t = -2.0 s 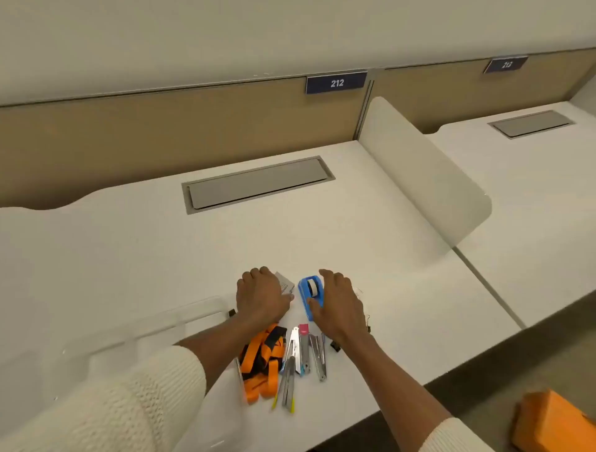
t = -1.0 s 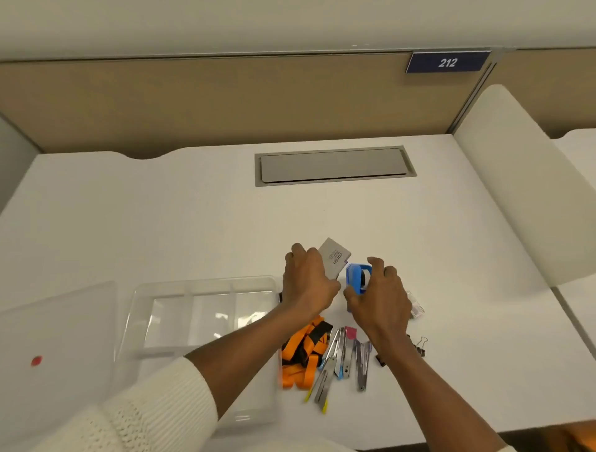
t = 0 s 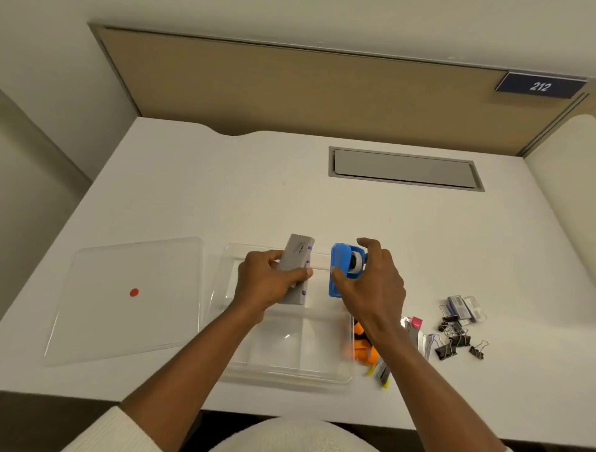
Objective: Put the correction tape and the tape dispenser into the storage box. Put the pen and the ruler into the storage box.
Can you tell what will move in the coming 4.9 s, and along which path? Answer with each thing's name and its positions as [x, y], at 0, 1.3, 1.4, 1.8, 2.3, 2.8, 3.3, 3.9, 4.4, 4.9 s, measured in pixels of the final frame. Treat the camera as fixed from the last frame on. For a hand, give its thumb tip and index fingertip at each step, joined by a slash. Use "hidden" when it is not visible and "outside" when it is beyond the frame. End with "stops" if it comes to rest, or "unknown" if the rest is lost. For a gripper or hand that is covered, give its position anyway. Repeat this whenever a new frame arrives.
grey flat box: [296, 266] [304, 274] [302, 273] [295, 273] [292, 275] [289, 285] stops
blue tape dispenser: [346, 267] [321, 290] [321, 291] [320, 291] [322, 288] [327, 290] stops
yellow and blue nail clippers: [383, 372] [383, 372] [383, 372] [383, 372] [383, 372] [383, 372] [406, 325] [409, 323] [409, 336] [408, 349]
pink and purple nail clippers: [418, 336] [418, 336] [418, 336] [418, 336] [418, 336] [418, 336] [422, 331] [417, 339] [427, 357] [428, 361]
left hand: [313, 265]/[291, 253] [302, 281]/[296, 273] [300, 282]/[295, 274] [303, 285]/[290, 274] [297, 298]/[294, 285] [406, 337]/[402, 330] [398, 349]/[398, 324] [412, 344]/[397, 310] [415, 341]/[404, 316] [412, 340]/[412, 325]
right hand: [336, 267]/[360, 242] [325, 297]/[329, 276] [324, 299]/[330, 277] [324, 304]/[330, 276] [331, 301]/[336, 276] [421, 336]/[444, 337] [415, 329]/[429, 324] [412, 342]/[426, 329] [413, 359]/[434, 347] [414, 364]/[436, 349]

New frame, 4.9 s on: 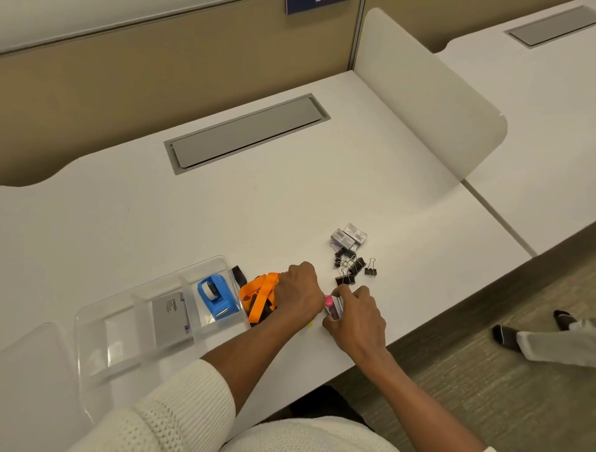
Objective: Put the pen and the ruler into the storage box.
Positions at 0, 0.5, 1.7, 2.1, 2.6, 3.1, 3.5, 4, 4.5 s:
yellow and blue nail clippers: [309, 308] [313, 321] [197, 374] [192, 380] [234, 374] [245, 366] [242, 364] stops
pink and purple nail clippers: [332, 306] [335, 306] [219, 350] [203, 355] hidden hidden hidden [222, 343] [222, 343]
left hand: [312, 296]/[307, 282] [317, 296]/[309, 288] [194, 361]/[184, 359] [187, 365]/[178, 356] [229, 340]/[218, 335] [242, 329]/[229, 321] [237, 327]/[221, 315] [237, 349]/[218, 336] [225, 355]/[215, 337]
right hand: [321, 316]/[335, 291] [321, 316]/[336, 294] [222, 350]/[231, 320] [220, 356]/[217, 323] [255, 347]/[258, 334] [256, 364]/[257, 341] [252, 364]/[263, 346] [254, 359]/[263, 358] [252, 361]/[264, 359]

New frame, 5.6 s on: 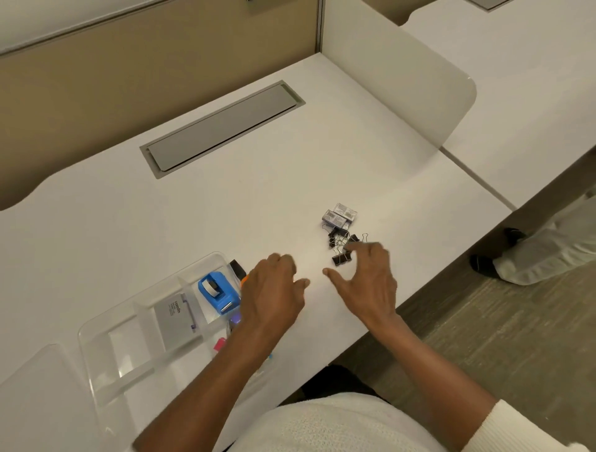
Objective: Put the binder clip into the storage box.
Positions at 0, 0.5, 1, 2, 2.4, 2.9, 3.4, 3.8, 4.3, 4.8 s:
pink and purple nail clippers: [228, 333] hidden hidden hidden hidden hidden [221, 345] [223, 354] [224, 344] [227, 344]
bunch of black binder clips: [344, 245] [344, 243] [360, 247] [263, 295] [203, 356] [201, 380] stops
black binder clip: hidden hidden hidden [215, 309] [190, 377] [177, 382] stops
left hand: [306, 275]/[290, 274] [331, 242]/[328, 227] [335, 250]/[337, 238] [217, 314]/[215, 301] [190, 381]/[187, 372] [171, 389]/[156, 384] [171, 388]/[161, 399] [170, 389]/[161, 401] [171, 387]/[162, 398] [173, 387]/[162, 395]
right hand: [325, 271]/[348, 248] [335, 255]/[350, 235] [352, 259]/[358, 240] [248, 313]/[249, 296] [176, 373]/[179, 353] [203, 365]/[196, 357] [212, 350]/[237, 342] [237, 348]/[243, 349] [222, 354]/[232, 339] [227, 360]/[232, 345]

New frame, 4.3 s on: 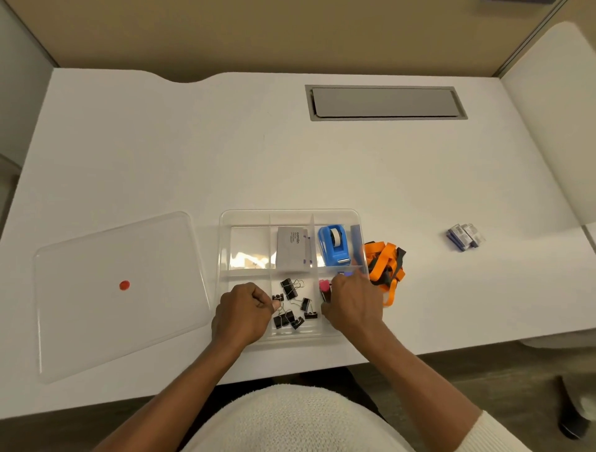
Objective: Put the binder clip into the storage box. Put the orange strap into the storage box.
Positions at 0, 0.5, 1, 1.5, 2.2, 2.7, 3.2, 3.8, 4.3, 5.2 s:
orange and black strap: [385, 267] [385, 267] [385, 267] [385, 267] [386, 273] [387, 270] [370, 223] [247, 238] [243, 243] [254, 242]
left hand: [280, 300]/[271, 304] [281, 300]/[271, 302] [282, 300]/[271, 301] [279, 298]/[260, 298] [381, 271]/[395, 240] [391, 254]/[393, 249] [369, 205]/[369, 195] [237, 234]/[239, 225] [231, 250]/[233, 232] [244, 245]/[248, 241]
right hand: [322, 297]/[335, 290] [326, 303]/[332, 295] [340, 276]/[350, 274] [349, 278]/[353, 275] [370, 294]/[402, 256] [392, 276]/[401, 261] [371, 227]/[383, 208] [259, 235]/[259, 222] [252, 245]/[250, 231] [270, 247]/[264, 243]

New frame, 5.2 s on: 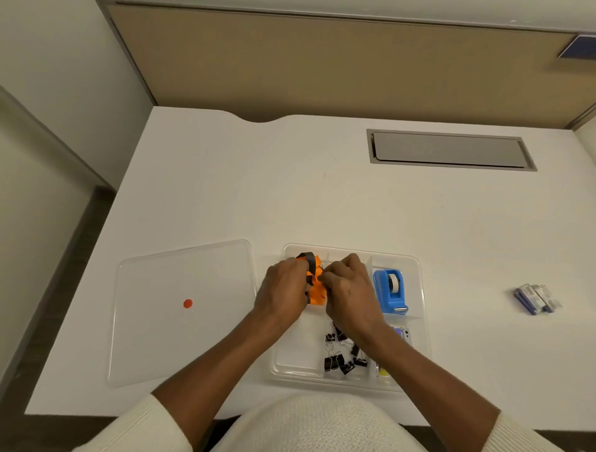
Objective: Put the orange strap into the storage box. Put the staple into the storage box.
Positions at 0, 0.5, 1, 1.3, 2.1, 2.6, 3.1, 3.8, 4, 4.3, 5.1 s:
small staple box: [529, 299] [529, 299] [529, 299] [529, 299] [529, 299] [529, 299] [529, 299] [540, 302] [536, 298] [530, 293] [393, 286]
small staple box: [546, 298] [546, 298] [546, 298] [546, 298] [546, 298] [546, 298] [546, 298] [551, 295] [552, 296] [559, 302] [426, 293]
left hand: [303, 281]/[307, 277] [295, 305]/[296, 285] [303, 299]/[297, 294] [299, 295]/[301, 291] [283, 276]/[275, 261] [284, 276]/[273, 270] [465, 290]/[444, 284] [546, 289]/[554, 296] [546, 296]/[552, 297] [542, 300]/[536, 294] [404, 285]/[392, 262]
right hand: [328, 286]/[322, 281] [305, 290]/[306, 270] [319, 290]/[312, 283] [320, 310]/[311, 299] [338, 284]/[345, 274] [402, 293]/[391, 265] [536, 318]/[544, 309] [552, 299]/[553, 288] [550, 302]/[547, 293] [552, 304]/[559, 298] [416, 295]/[411, 275]

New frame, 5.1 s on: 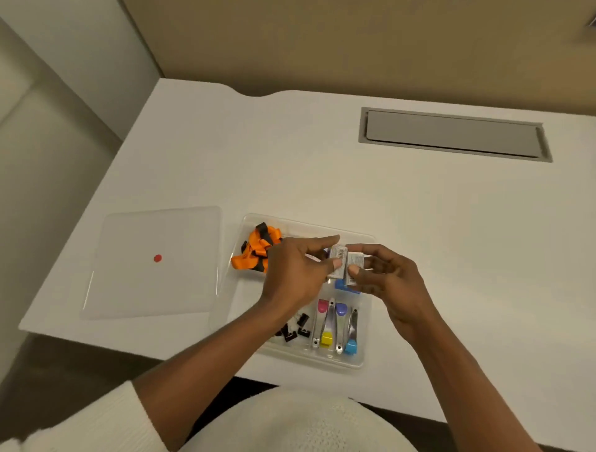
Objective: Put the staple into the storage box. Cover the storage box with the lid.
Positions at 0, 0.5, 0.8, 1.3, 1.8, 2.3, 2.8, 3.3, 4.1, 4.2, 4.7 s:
small staple box: [337, 262] [251, 316] [251, 324] [247, 326] [247, 326] [247, 326] [247, 326] [247, 326] [247, 326] [247, 326] hidden
small staple box: [355, 267] [275, 281] [281, 286] [267, 282] [240, 307] [240, 308] [245, 308] [249, 308] [249, 308] [249, 308] hidden
clear lid with red dot: [157, 258] [157, 258] [157, 258] [157, 258] [157, 258] [157, 258] [157, 258] [172, 261] [277, 279] [292, 286] [309, 276]
left hand: [336, 258]/[331, 235] [236, 316]/[256, 298] [237, 313]/[250, 310] [233, 301]/[236, 298] [220, 302]/[214, 305] [219, 298]/[205, 305] [132, 272]/[114, 273] [128, 259]/[82, 266] [217, 289]/[189, 268] [236, 296]/[208, 270] [254, 280]/[224, 254]
right hand: [347, 269]/[346, 250] [268, 286]/[273, 268] [273, 289]/[279, 271] [256, 289]/[273, 271] [237, 303]/[235, 294] [241, 298]/[234, 291] [168, 282]/[199, 246] [147, 283]/[194, 248] [280, 306]/[319, 277] [302, 316]/[340, 291] [325, 308]/[360, 286]

